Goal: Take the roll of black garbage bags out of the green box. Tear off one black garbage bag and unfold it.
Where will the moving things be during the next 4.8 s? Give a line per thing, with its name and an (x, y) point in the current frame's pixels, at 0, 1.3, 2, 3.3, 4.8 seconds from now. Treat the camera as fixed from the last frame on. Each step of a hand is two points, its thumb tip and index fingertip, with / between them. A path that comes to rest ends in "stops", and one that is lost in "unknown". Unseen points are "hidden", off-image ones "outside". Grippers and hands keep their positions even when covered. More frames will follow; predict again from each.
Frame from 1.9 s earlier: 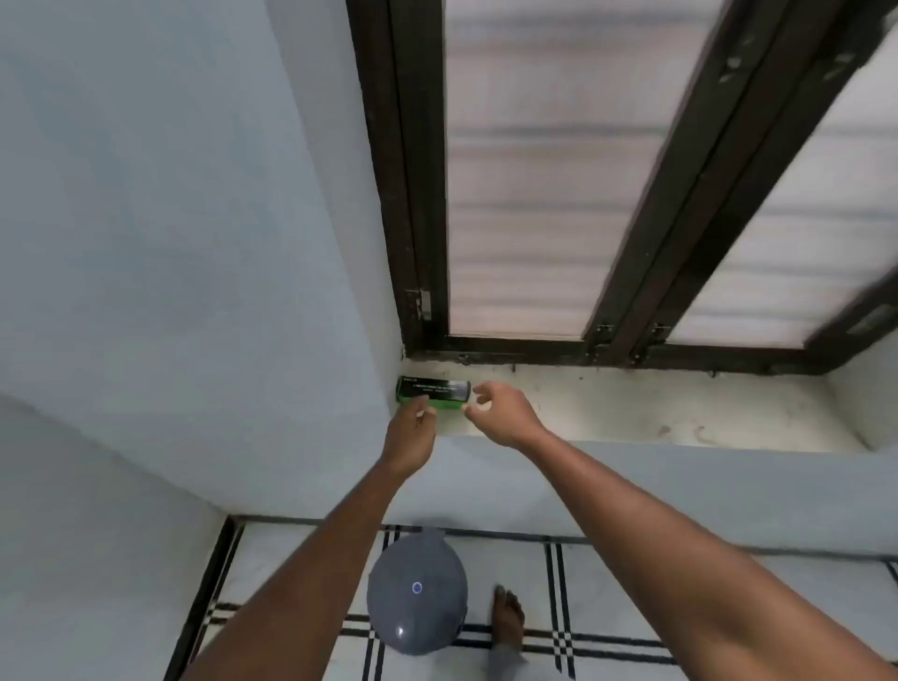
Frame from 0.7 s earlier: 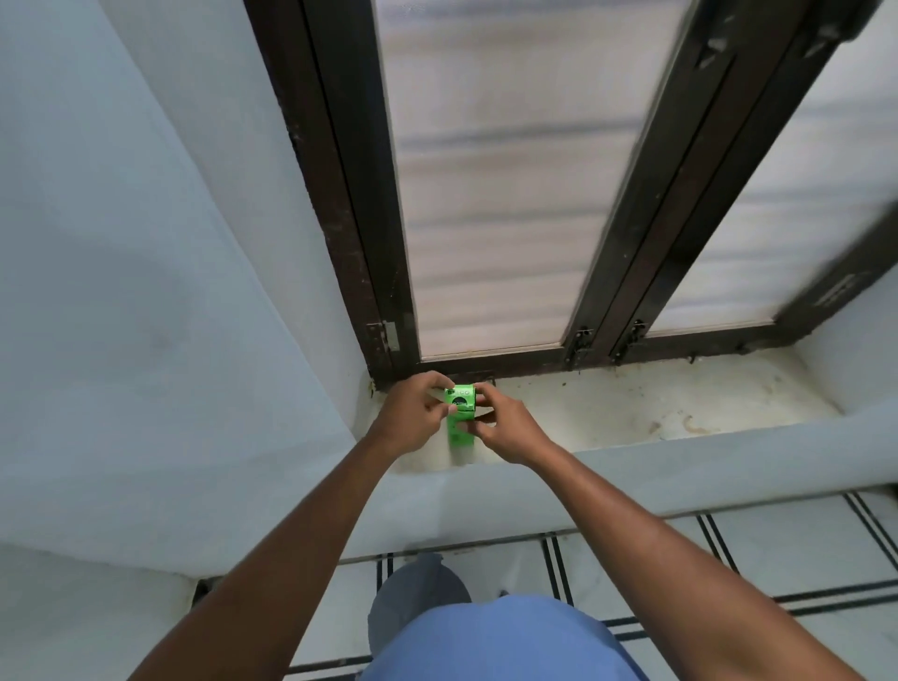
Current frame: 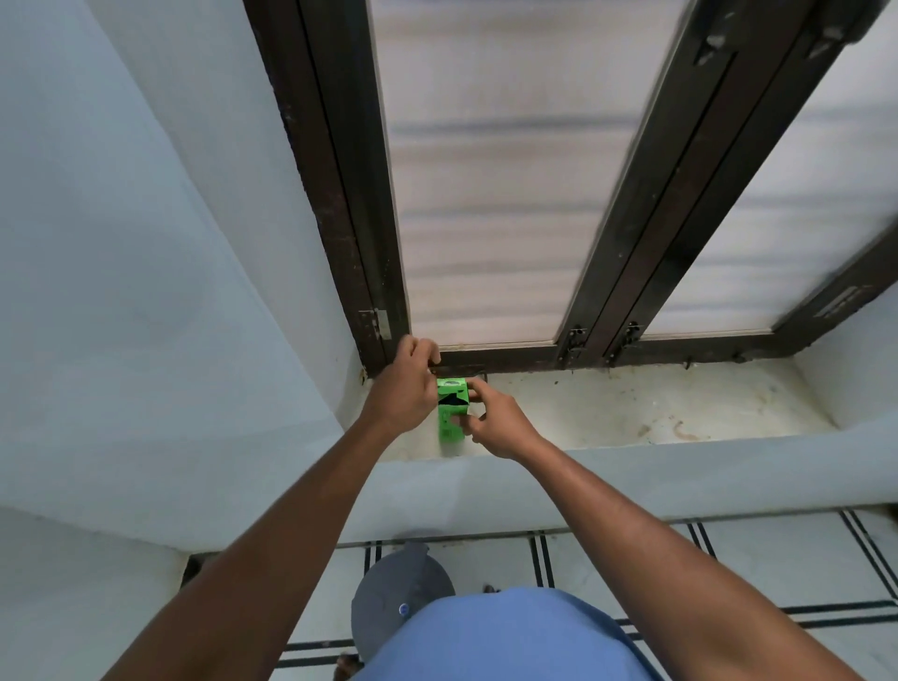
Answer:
green and black cardboard box: (452, 407) (455, 413) (454, 423) (422, 412) (422, 413)
roll of black garbage bags: hidden (459, 393) (451, 398) (392, 323) (415, 367)
left hand: (432, 368)/(435, 364) (446, 405)/(443, 391) (454, 411)/(452, 388) (399, 314)/(371, 293) (424, 343)/(432, 348)
right hand: (454, 417)/(456, 383) (473, 388)/(470, 378) (446, 420)/(458, 401) (437, 430)/(449, 392) (496, 358)/(478, 367)

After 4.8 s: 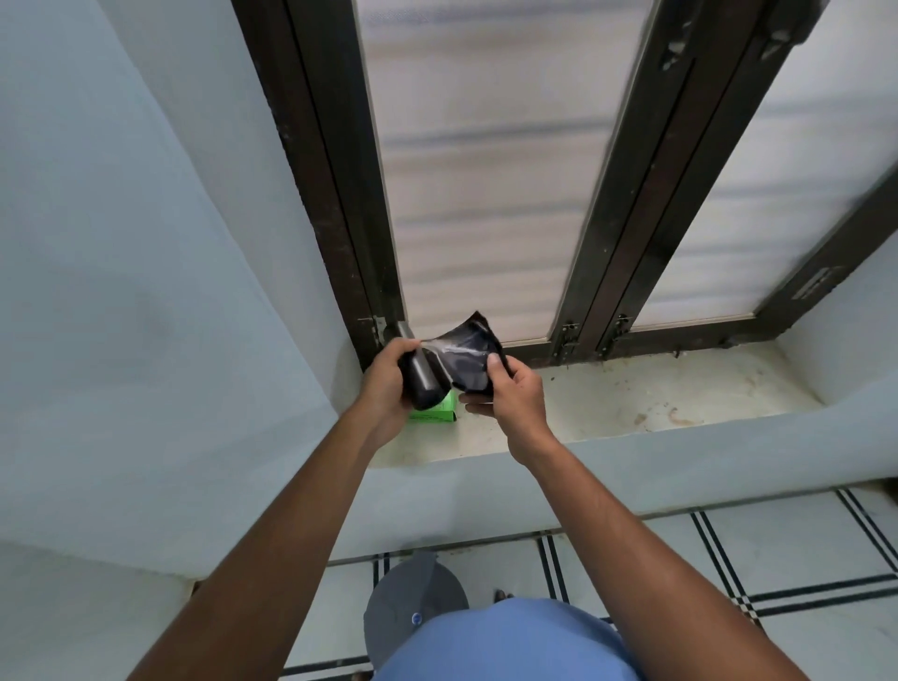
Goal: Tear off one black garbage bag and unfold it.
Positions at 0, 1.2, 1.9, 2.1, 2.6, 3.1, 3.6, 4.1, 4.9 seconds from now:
roll of black garbage bags: (417, 369) (406, 351) (415, 355) (412, 353) (416, 353) (418, 355) (416, 359) (420, 360) (399, 358)
single black garbage bag: (469, 351) (477, 359) (481, 355) (474, 353) (473, 364) (485, 370) (497, 371) (508, 376) (506, 368)
left hand: (425, 345)/(432, 350) (414, 314)/(436, 327) (418, 315)/(441, 333) (417, 324)/(432, 332) (408, 320)/(435, 333) (424, 327)/(441, 335) (424, 328)/(434, 334) (410, 329)/(427, 338) (389, 318)/(416, 335)
right hand: (494, 355)/(478, 365) (493, 355)/(485, 369) (448, 369)/(449, 382) (474, 369)/(475, 377) (481, 363)/(473, 376) (457, 373)/(458, 386) (463, 375)/(466, 391) (463, 371)/(461, 386) (499, 375)/(493, 393)

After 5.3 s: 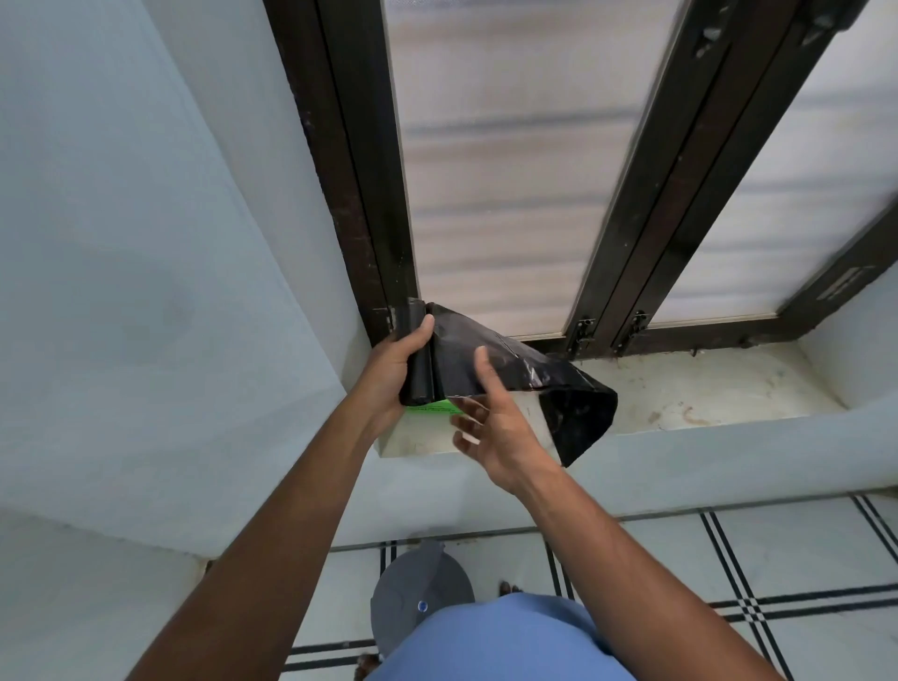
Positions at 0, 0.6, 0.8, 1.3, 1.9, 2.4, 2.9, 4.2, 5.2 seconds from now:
roll of black garbage bags: (415, 352) (414, 362) (425, 361) (429, 382) (430, 382) (435, 379) (449, 378) (436, 429) (406, 423)
single black garbage bag: (535, 375) (497, 398) (507, 407) (513, 395) (513, 393) (513, 399) (514, 413) (514, 403) (482, 432)
left hand: (436, 318)/(443, 325) (423, 322)/(437, 334) (419, 330)/(443, 339) (441, 350)/(444, 349) (437, 335)/(444, 349) (438, 329)/(446, 345) (442, 329)/(449, 344) (492, 390)/(472, 395) (466, 394)/(443, 382)
right hand: (474, 354)/(453, 389) (489, 349)/(507, 410) (468, 301)/(448, 322) (463, 339)/(466, 345) (458, 330)/(461, 344) (453, 331)/(453, 344) (461, 331)/(457, 344) (515, 297)/(509, 320) (507, 369)/(531, 353)

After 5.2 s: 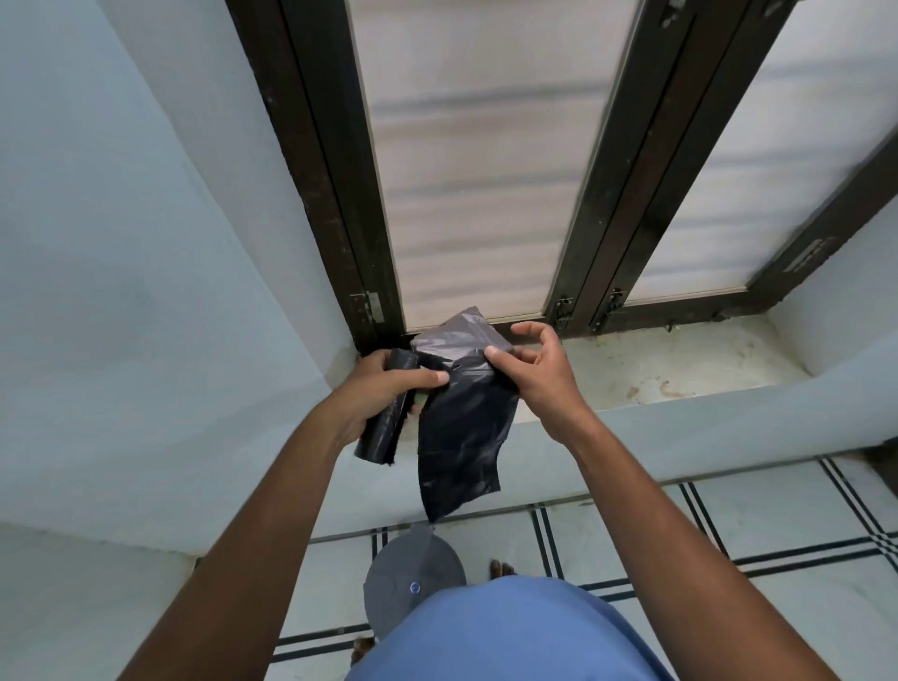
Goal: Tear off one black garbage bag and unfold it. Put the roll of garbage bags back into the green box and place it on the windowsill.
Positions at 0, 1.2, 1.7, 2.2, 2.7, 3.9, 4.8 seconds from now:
green and black cardboard box: (376, 388) (376, 388) (376, 388) (376, 388) (376, 388) (428, 330) (473, 330)
roll of black garbage bags: (387, 407) (419, 389) (443, 402) (449, 412) (454, 389) (393, 404) (416, 362)
single black garbage bag: (464, 413) (495, 344) (514, 374) (520, 373) (518, 364) stops
left hand: (446, 375)/(424, 365) (454, 350)/(438, 350) (475, 363)/(460, 364) (477, 368)/(466, 378) (412, 346)/(426, 363) (399, 395)/(384, 390) (387, 365)/(391, 348)
right hand: (486, 349)/(510, 333) (505, 326)/(491, 319) (555, 369)/(554, 372) (519, 398)/(516, 373) (457, 413)/(456, 387) (415, 384)/(385, 342) (410, 383)/(410, 354)

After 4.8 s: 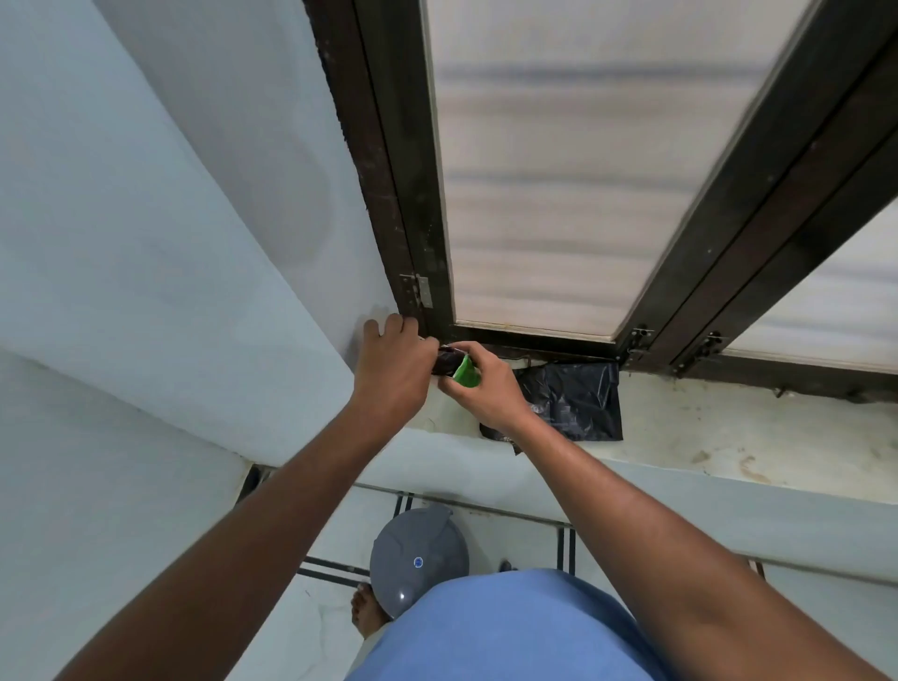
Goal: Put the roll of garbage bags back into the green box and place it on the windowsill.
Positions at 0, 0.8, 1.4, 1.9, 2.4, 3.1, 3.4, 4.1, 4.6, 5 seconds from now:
green and black cardboard box: (464, 371) (463, 369) (455, 376) (455, 374) (464, 369) (461, 370) (453, 360) (437, 381) stops
single black garbage bag: (564, 402) (564, 402) (564, 402) (564, 402) (564, 402) (564, 402) (564, 402) (564, 402) (544, 396) (566, 403)
left hand: (413, 358)/(424, 340) (416, 375)/(420, 387) (446, 363)/(434, 350) (442, 361)/(453, 358) (458, 371)/(460, 346) (471, 387)/(460, 372) (466, 374)/(453, 347) (430, 388)/(421, 403) (477, 446)/(485, 406) (529, 429)/(535, 426)
right hand: (439, 380)/(448, 349) (440, 367)/(478, 339) (466, 350)/(461, 364) (468, 355)/(471, 346) (467, 368)/(479, 346) (463, 373)/(467, 350) (454, 354)/(469, 343) (461, 394)/(457, 369) (497, 406)/(493, 398) (530, 460)/(547, 429)

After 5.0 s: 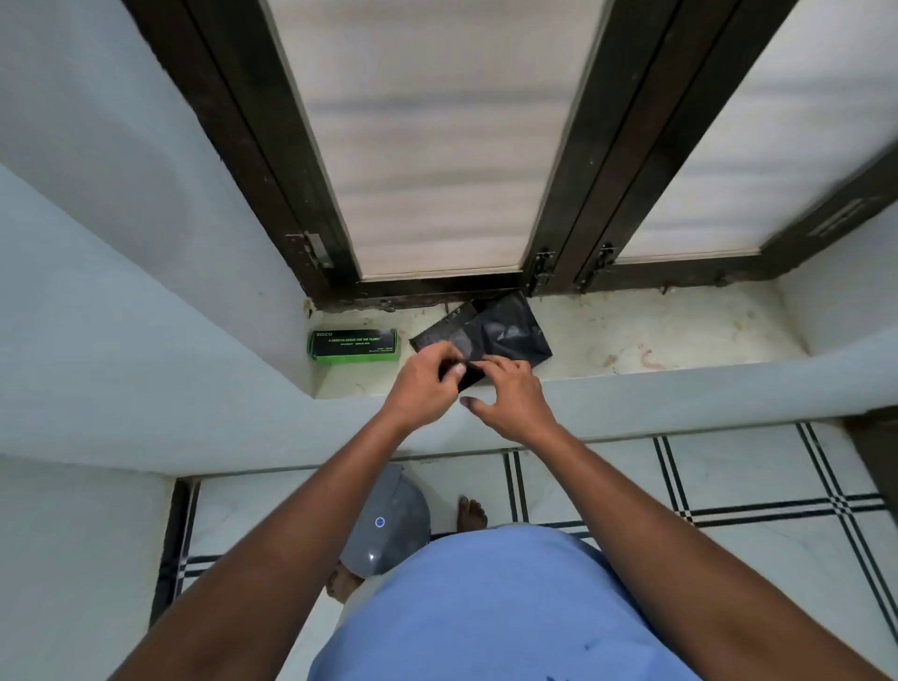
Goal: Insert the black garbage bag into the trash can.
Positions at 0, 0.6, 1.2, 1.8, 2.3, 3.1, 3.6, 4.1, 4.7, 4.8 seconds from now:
single black garbage bag: (485, 336) (305, 560) outside hidden hidden hidden hidden hidden hidden outside
left hand: (457, 369)/(462, 366) (290, 464)/(296, 454) (97, 612)/(131, 626) (64, 669)/outside (129, 678)/outside outside outside outside outside outside/(174, 660)
right hand: (464, 399)/(474, 366) (374, 434)/(388, 437) (256, 653)/(248, 680) outside outside (275, 640)/(260, 654) (317, 658)/outside outside/(332, 578) outside/(319, 634) outside/(346, 642)

